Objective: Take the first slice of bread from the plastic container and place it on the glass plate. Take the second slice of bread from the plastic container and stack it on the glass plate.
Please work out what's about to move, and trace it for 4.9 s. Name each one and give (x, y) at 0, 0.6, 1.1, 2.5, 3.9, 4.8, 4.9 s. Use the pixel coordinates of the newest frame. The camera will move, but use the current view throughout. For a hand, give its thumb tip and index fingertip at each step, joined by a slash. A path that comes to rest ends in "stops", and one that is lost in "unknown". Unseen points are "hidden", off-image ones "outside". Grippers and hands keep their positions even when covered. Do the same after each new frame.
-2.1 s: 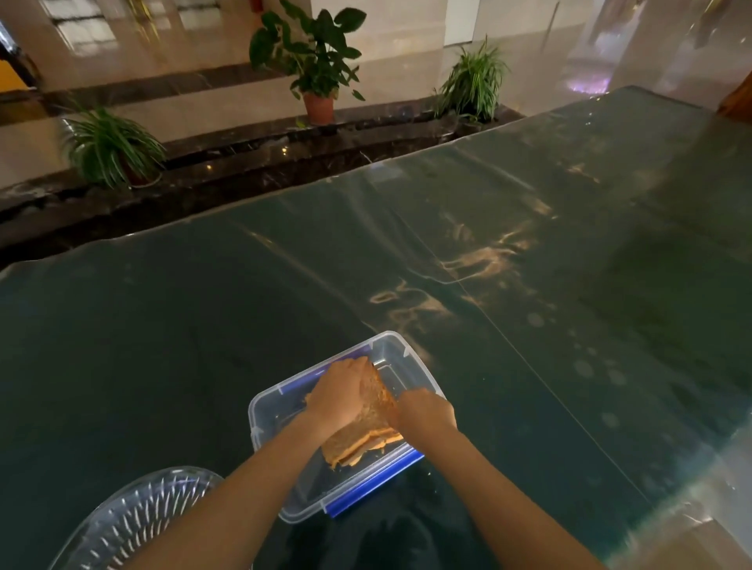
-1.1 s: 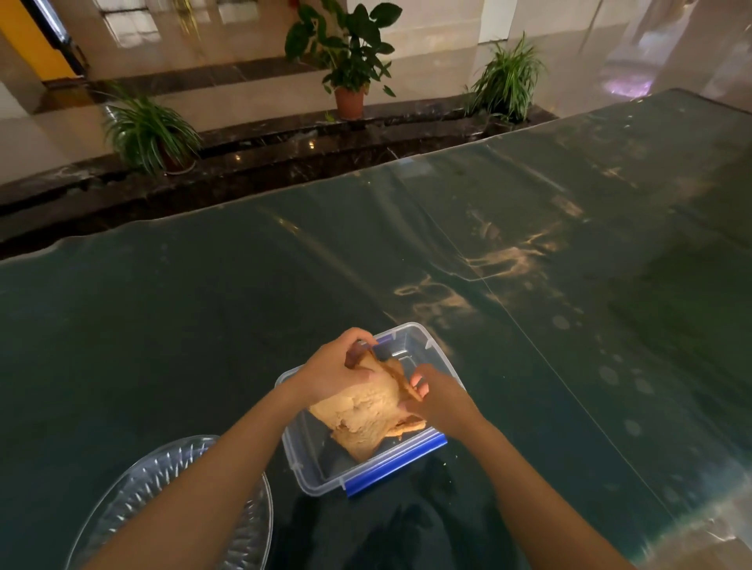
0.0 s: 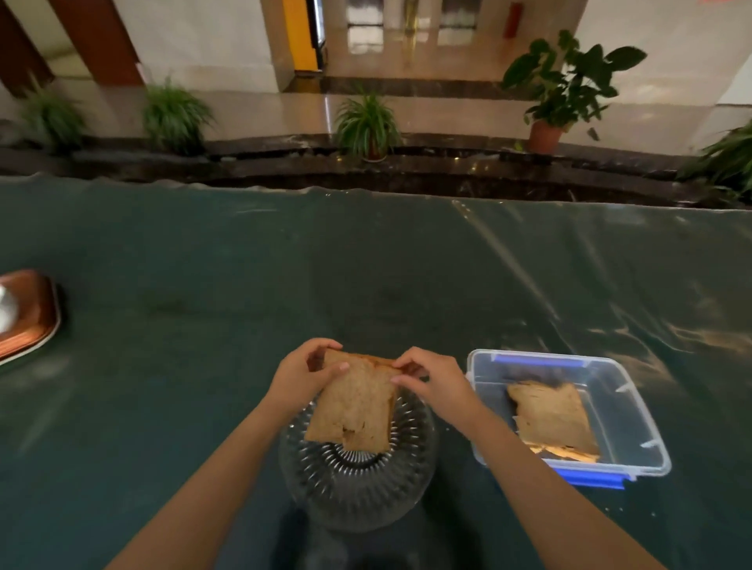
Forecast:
slice of brown bread: (355, 402) (343, 419) (347, 418) (359, 407) stops
slice of brown bread: (553, 420) (553, 420) (553, 420) (553, 420) (549, 425) (477, 350) (444, 348)
left hand: (347, 365)/(344, 349) (334, 392)/(326, 377) (336, 390)/(326, 374) (548, 381)/(542, 369) (568, 399)/(577, 381) (456, 322)/(451, 311) (420, 321)/(415, 311)
right hand: (392, 380)/(391, 370) (371, 391)/(372, 380) (374, 387)/(376, 377) (597, 400)/(602, 398) (573, 446)/(579, 446) (507, 327)/(507, 318) (473, 322)/(473, 313)

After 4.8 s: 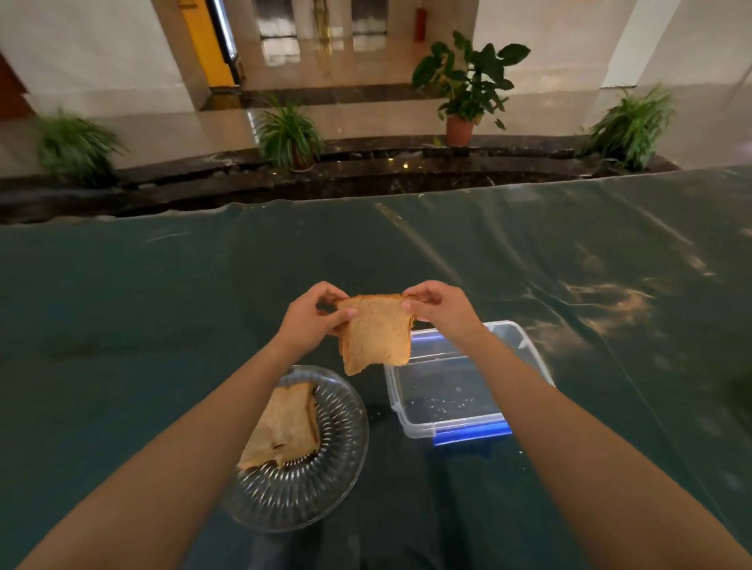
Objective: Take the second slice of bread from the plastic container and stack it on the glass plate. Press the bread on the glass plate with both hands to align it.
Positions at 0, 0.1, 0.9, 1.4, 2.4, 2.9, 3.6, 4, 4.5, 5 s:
slice of brown bread: (376, 333) (346, 336) (273, 416) (277, 419) (276, 428) (277, 427) (278, 410) (280, 404) (279, 406) (282, 414)
left hand: (356, 311)/(348, 301) (322, 315)/(315, 307) (243, 394)/(243, 391) (248, 394)/(253, 394) (227, 391)/(236, 407) (246, 407)/(257, 420) (250, 395)/(255, 390) (253, 391)/(257, 387) (255, 394)/(258, 390) (257, 401)/(252, 396)
right hand: (403, 307)/(404, 300) (373, 308)/(373, 300) (286, 375)/(295, 380) (299, 378)/(307, 386) (330, 374)/(337, 385) (304, 395)/(310, 423) (291, 399)/(305, 388) (296, 393)/(311, 383) (295, 394)/(305, 382) (298, 400)/(311, 385)

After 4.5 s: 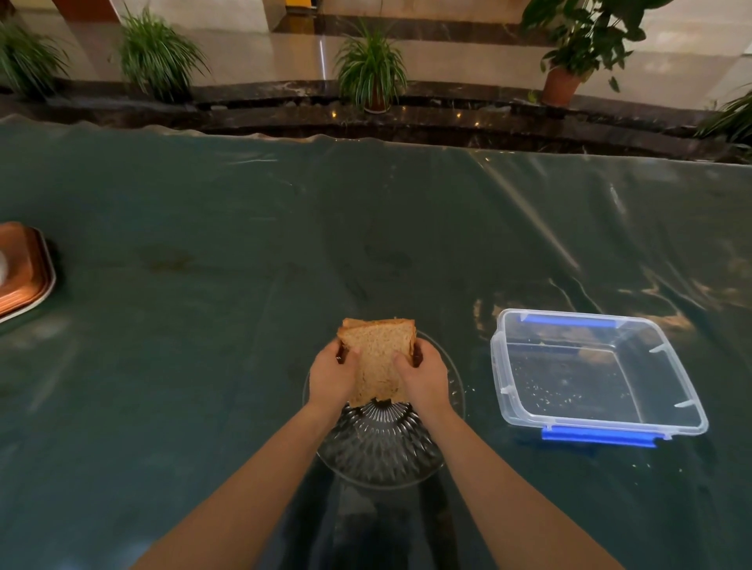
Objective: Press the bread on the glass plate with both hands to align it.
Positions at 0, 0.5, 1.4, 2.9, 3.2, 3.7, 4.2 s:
slice of brown bread: (377, 362) (379, 371) (379, 370) (380, 375) (382, 376) (382, 389) (382, 390)
left hand: (355, 345)/(355, 340) (356, 352)/(347, 345) (356, 354)/(353, 353) (363, 367)/(344, 359) (362, 370)/(349, 360) (357, 383)/(347, 372) (354, 384)/(345, 373)
right hand: (395, 353)/(403, 342) (397, 359)/(408, 346) (398, 357)/(410, 343) (402, 368)/(413, 360) (403, 374)/(410, 367) (408, 382)/(414, 380) (407, 384)/(415, 380)

